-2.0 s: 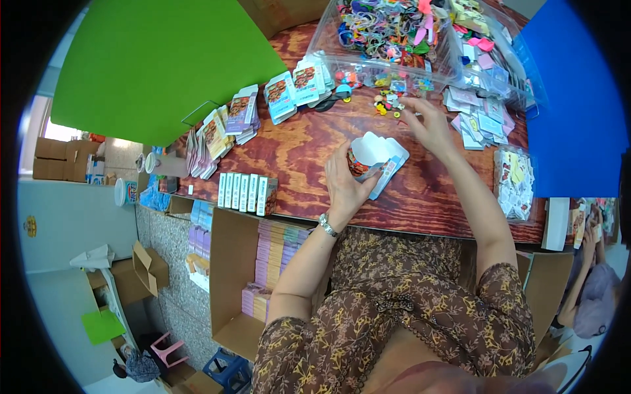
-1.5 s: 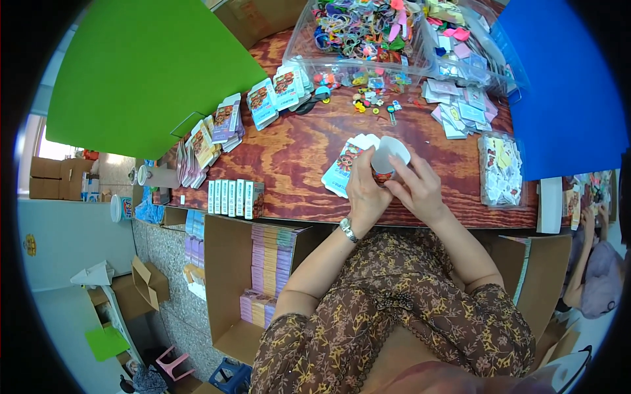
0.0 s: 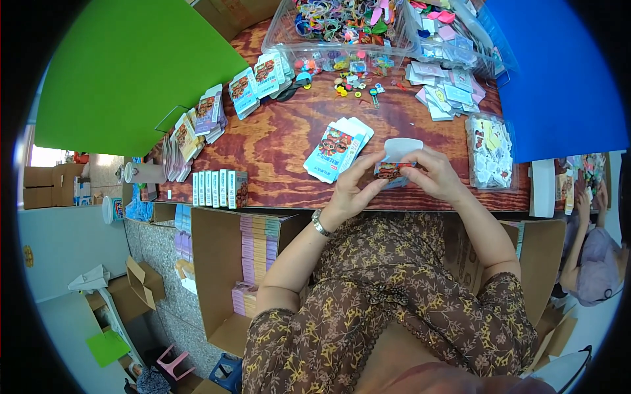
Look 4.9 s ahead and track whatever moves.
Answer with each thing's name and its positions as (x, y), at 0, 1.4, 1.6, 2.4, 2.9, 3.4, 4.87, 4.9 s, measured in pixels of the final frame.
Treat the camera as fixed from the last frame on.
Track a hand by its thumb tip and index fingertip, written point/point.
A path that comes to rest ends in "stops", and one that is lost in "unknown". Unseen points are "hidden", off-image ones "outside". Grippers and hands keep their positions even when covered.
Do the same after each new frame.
light blue printed carton: (394, 165) (381, 159) (378, 161) (375, 163) (419, 153) (423, 155) (453, 141) (453, 141)
light blue printed carton: (332, 151) (332, 151) (332, 151) (332, 151) (332, 151) (338, 145) (366, 157) (369, 156)
left hand: (387, 187)/(383, 154) (380, 178)/(372, 144) (380, 179)/(368, 140) (379, 178)/(357, 136) (360, 164)/(328, 129) (355, 162)/(316, 128) (384, 167)/(362, 137) (384, 167)/(364, 138)
right hand: (403, 174)/(403, 166) (398, 151)/(393, 146) (389, 158)/(386, 147) (391, 169)/(387, 153) (435, 138)/(433, 126) (435, 137)/(429, 127) (396, 168)/(396, 149) (391, 168)/(391, 151)

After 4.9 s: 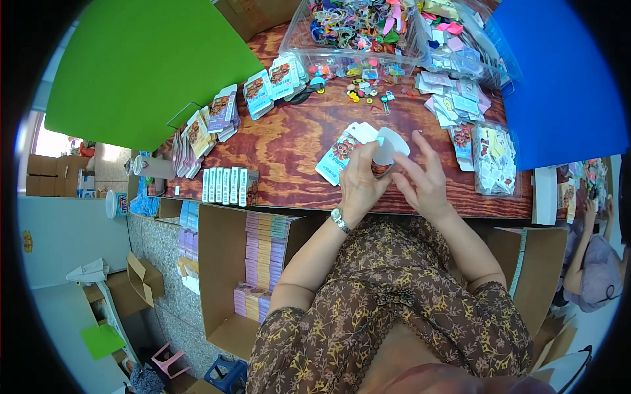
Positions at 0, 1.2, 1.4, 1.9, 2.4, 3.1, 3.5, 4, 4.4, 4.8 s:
light blue printed carton: (385, 154) (375, 166) (373, 166) (381, 166) (386, 173) (428, 166) stops
light blue printed carton: (338, 158) (338, 158) (338, 158) (338, 158) (338, 158) (338, 158) (349, 152) (362, 163) stops
left hand: (393, 171)/(376, 141) (387, 176)/(365, 136) (386, 175)/(359, 135) (380, 174)/(371, 140) (386, 182)/(382, 146) (372, 169)/(341, 130) (366, 162)/(336, 131) (375, 171)/(360, 143) (378, 173)/(366, 146) (379, 175)/(358, 140)
right hand: (400, 171)/(401, 155) (394, 162)/(390, 153) (397, 168)/(390, 154) (403, 171)/(401, 147) (404, 173)/(402, 150) (444, 146)/(443, 129) (384, 167)/(380, 147) (380, 168)/(378, 152) (388, 154)/(383, 148) (384, 159)/(381, 150)

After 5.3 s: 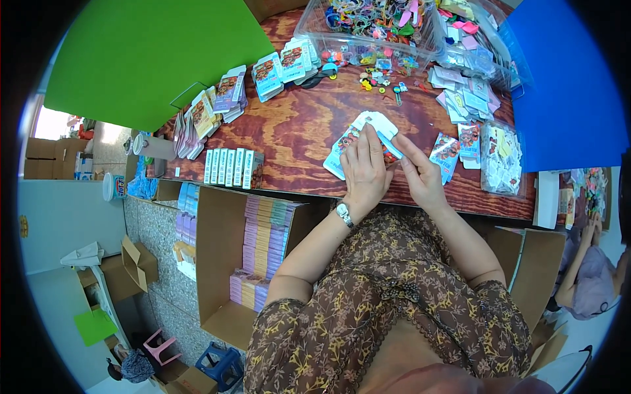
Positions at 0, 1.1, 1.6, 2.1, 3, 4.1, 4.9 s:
light blue printed carton: (389, 152) (469, 163) stops
light blue printed carton: (338, 154) (369, 139) (388, 146) (387, 152) (420, 149) (454, 140) (454, 140)
light blue printed carton: hidden hidden (342, 146) (342, 146) (342, 146) (378, 140) (384, 146)
left hand: (388, 165)/(368, 126) (377, 156)/(349, 122) (389, 164)/(381, 135) (386, 166)/(372, 127) (395, 163)/(367, 121) (392, 155)/(365, 123) (385, 162)/(375, 126)
right hand: (402, 159)/(398, 138) (394, 155)/(393, 135) (405, 141)/(401, 131) (395, 150)/(392, 141) (440, 136)/(440, 122) (396, 151)/(398, 132) (395, 144)/(393, 137)

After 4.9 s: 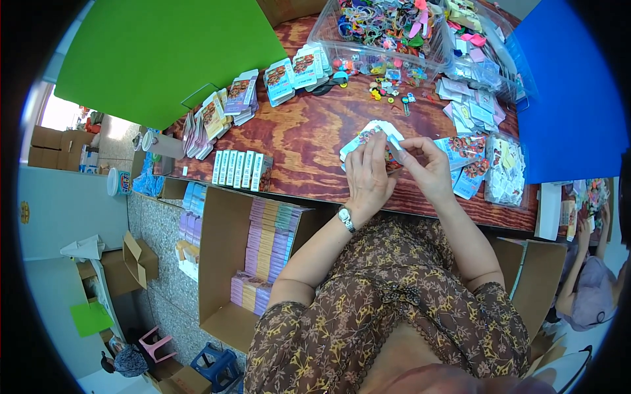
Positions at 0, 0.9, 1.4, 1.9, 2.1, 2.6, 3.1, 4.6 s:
light blue printed carton: (391, 155) (395, 164) (460, 156) (464, 155) (464, 155) (464, 155) (464, 155) hidden
light blue printed carton: (352, 147) (352, 147) (352, 147) (382, 139) (393, 144) (390, 157) (389, 155) (436, 118)
left hand: (391, 170)/(383, 134) (390, 168)/(383, 136) (384, 164)/(365, 125) (390, 159)/(365, 125) (393, 165)/(376, 130) (393, 169)/(385, 136) (387, 168)/(372, 129) (358, 143)/(348, 129)
right hand: (401, 153)/(399, 146) (403, 168)/(399, 151) (481, 137)/(488, 121) (400, 157)/(401, 139) (400, 160)/(399, 145) (405, 151)/(399, 142) (404, 155)/(398, 147) (463, 153)/(468, 131)

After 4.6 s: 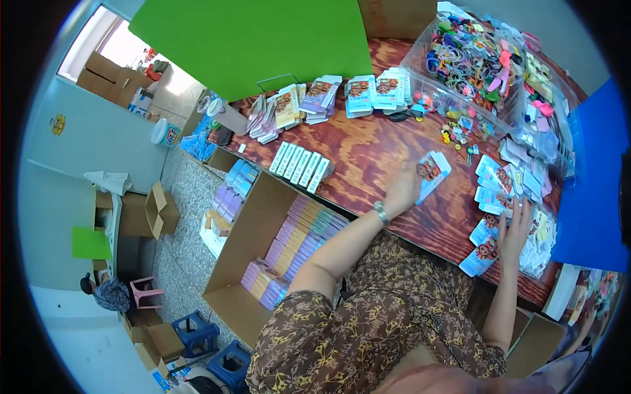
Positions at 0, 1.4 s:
stack of flat light blue cartons: (429, 175) (404, 92)
left hand: (419, 178)/(415, 161) (437, 226)/(453, 209)
right hand: (508, 217)/(519, 199) (486, 234)/(488, 228)

